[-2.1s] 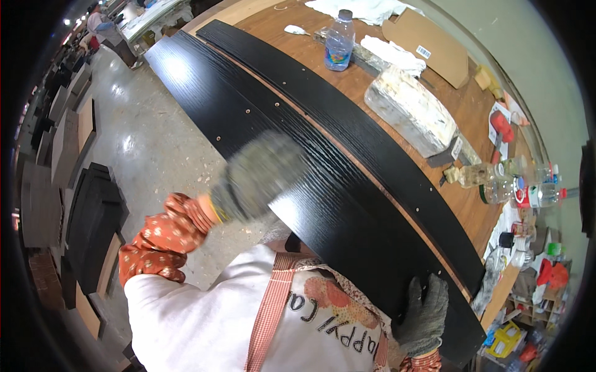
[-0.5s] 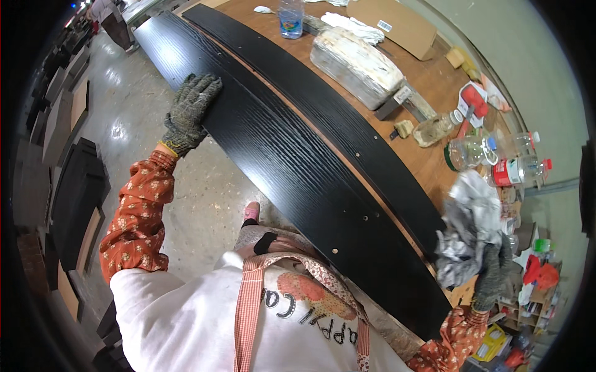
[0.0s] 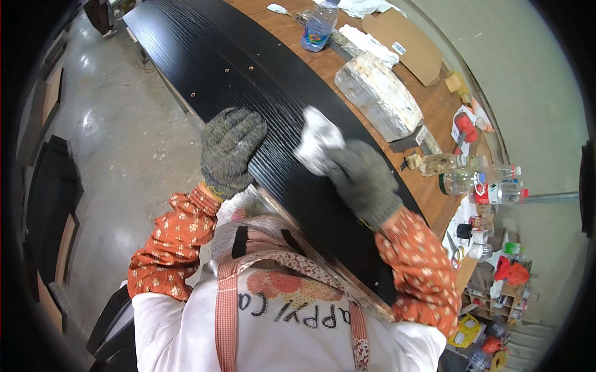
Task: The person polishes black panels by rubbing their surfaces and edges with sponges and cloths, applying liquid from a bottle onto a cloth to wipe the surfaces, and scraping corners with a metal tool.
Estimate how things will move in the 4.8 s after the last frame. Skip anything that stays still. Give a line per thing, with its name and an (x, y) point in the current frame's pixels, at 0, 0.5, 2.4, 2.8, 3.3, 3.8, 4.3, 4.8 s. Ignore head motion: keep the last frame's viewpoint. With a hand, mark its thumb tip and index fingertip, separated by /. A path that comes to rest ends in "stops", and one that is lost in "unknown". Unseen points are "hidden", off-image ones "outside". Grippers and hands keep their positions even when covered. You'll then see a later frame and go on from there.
stained white cloth: (318, 141) (315, 145) (488, 343) (422, 268) (462, 327) (455, 304) (454, 296) (423, 260)
left hand: (268, 161)/(265, 125) (266, 155)/(274, 129) (345, 108)/(336, 100) (333, 196)/(380, 167) (337, 211)/(390, 188) (320, 220)/(374, 194) (330, 228)/(383, 203) (329, 230)/(336, 197)
right hand: (335, 167)/(331, 151) (353, 195)/(351, 175) (470, 330)/(472, 316) (391, 227)/(399, 211) (449, 319)/(456, 320) (440, 301)/(446, 297) (440, 315)/(450, 308) (415, 274)/(422, 259)

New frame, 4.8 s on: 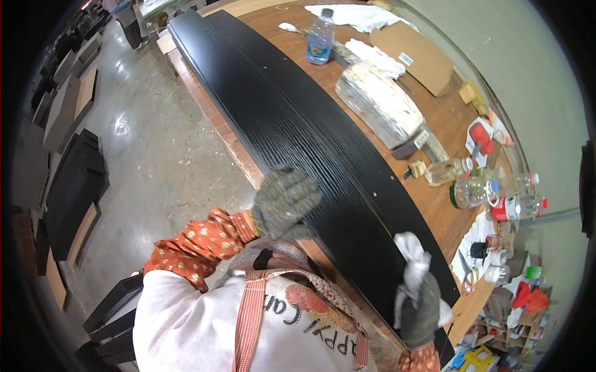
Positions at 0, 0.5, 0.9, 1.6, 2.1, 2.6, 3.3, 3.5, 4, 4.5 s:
stained white cloth: (413, 265) (272, 90) (358, 189) (310, 125) (458, 327) (478, 272) (230, 42) (215, 31) (215, 33) (196, 11)
left hand: (312, 231)/(318, 195) (312, 221)/(330, 208) (317, 223)/(332, 206) (320, 226)/(335, 214) (304, 214)/(306, 184) (230, 86)/(231, 70) (230, 100)/(231, 73) (227, 104)/(230, 76) (183, 50)/(185, 33) (186, 50)/(193, 38)
right hand: (414, 289)/(422, 272) (281, 109)/(288, 85) (362, 216)/(373, 177) (320, 153)/(330, 121) (454, 338)/(466, 332) (473, 270)/(467, 255) (232, 54)/(244, 37) (217, 40)/(228, 25) (214, 43)/(223, 27) (195, 15)/(206, 6)

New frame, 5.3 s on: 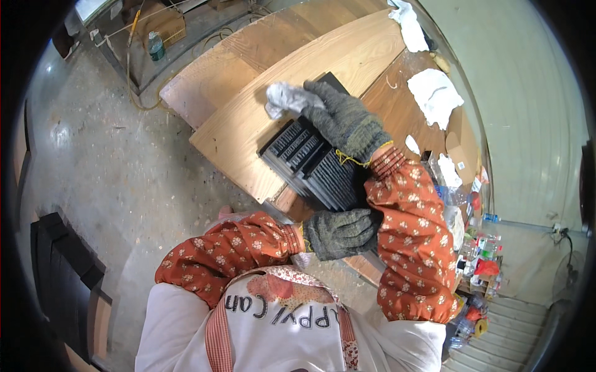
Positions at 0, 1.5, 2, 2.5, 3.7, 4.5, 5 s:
stained white cloth: (291, 99) (422, 248) (389, 216) (420, 265) (436, 283) (448, 304) (436, 295)
left hand: (352, 243)/(373, 235) (285, 178)/(307, 173) (338, 147)/(350, 139) (349, 153)/(361, 154) (335, 139)/(346, 130) (403, 283)/(431, 269) (410, 292)/(433, 281)
right hand: (314, 107)/(318, 86) (417, 267)/(434, 258) (363, 224)/(376, 216) (401, 259)/(418, 263) (418, 283)/(430, 281) (439, 305)/(445, 306) (431, 303)/(439, 298)

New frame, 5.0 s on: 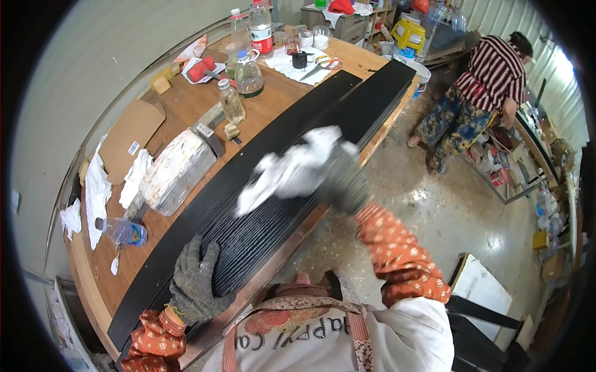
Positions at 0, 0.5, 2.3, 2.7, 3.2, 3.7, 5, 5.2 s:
stained white cloth: (293, 170) (322, 130) (371, 67) (352, 71) (352, 68) (408, 48) (412, 51) (396, 46)
left hand: (227, 295)/(211, 245) (288, 220)/(279, 169) (224, 184)/(214, 193) (228, 180)/(215, 178) (235, 215)/(227, 168) (261, 187)/(245, 157) (358, 152)/(336, 109) (361, 153)/(339, 111)
right hand: (316, 176)/(309, 152) (343, 138)/(337, 130) (365, 70)/(364, 57) (360, 80)/(357, 67) (328, 143)/(312, 129) (309, 209)/(280, 190) (413, 59)/(412, 59) (398, 49)/(399, 45)

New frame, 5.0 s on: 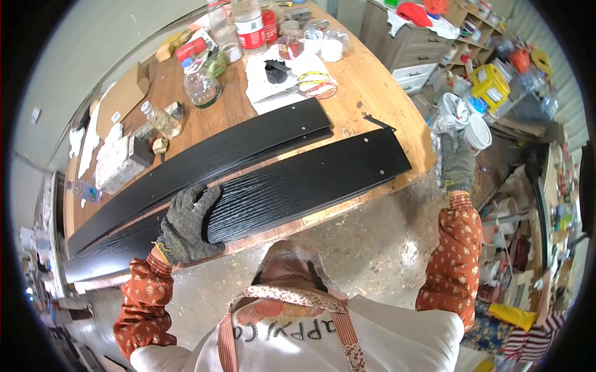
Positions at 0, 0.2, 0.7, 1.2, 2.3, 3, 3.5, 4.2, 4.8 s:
stained white cloth: (451, 116) (428, 98) (365, 88) stops
thin dark metal scraper blade: (379, 123) (379, 123) (374, 120) (394, 165) (371, 161) (388, 164) (399, 167) (379, 148) (370, 133)
left hand: (219, 246)/(214, 188) (219, 250)/(214, 193) (232, 251)/(229, 190) (294, 219)/(289, 156) (307, 211)/(304, 153) (310, 214)/(305, 155) (322, 207)/(320, 146) (327, 203)/(322, 144) (324, 201)/(317, 144)
right hand: (441, 132)/(446, 128) (425, 104)/(434, 98) (379, 132)/(376, 117) (406, 180)/(399, 168) (396, 168)/(394, 148) (400, 134)/(397, 128) (420, 181)/(406, 159) (406, 161)/(388, 146) (394, 147)/(375, 128)

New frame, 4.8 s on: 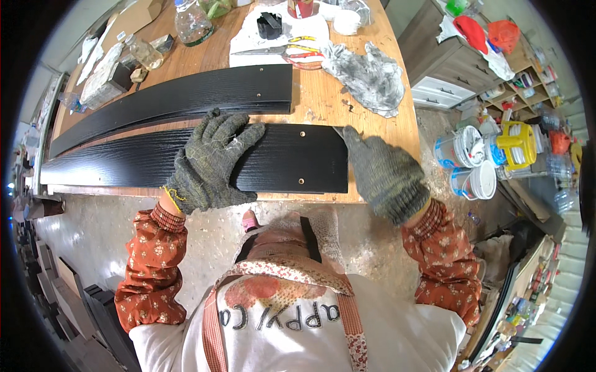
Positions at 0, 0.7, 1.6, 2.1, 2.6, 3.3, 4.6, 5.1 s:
stained white cloth: (367, 77) (367, 77) (367, 77) (367, 77) (367, 77) (374, 76) (368, 193) (338, 210)
small clear bottle with white cap: (143, 52) (143, 52) (143, 52) (143, 52) (143, 52) (143, 52) (302, 174) (258, 210)
thin dark metal scraper blade: (341, 133) (334, 162) (315, 155) (369, 116) (365, 127) (365, 150) hidden hidden
left hand: (247, 191)/(259, 124) (243, 189)/(259, 123) (169, 184)/(152, 152) (118, 187)/(104, 166) (91, 172)/(89, 150) (138, 68)/(130, 57) (308, 240)/(329, 135) (288, 215)/(289, 187)
right hand: (361, 163)/(349, 129) (360, 196)/(344, 162) (341, 173)/(320, 151) (368, 119)/(368, 107) (379, 134)/(377, 119) (385, 85)/(394, 72) (378, 200)/(391, 146) (383, 197)/(354, 183)

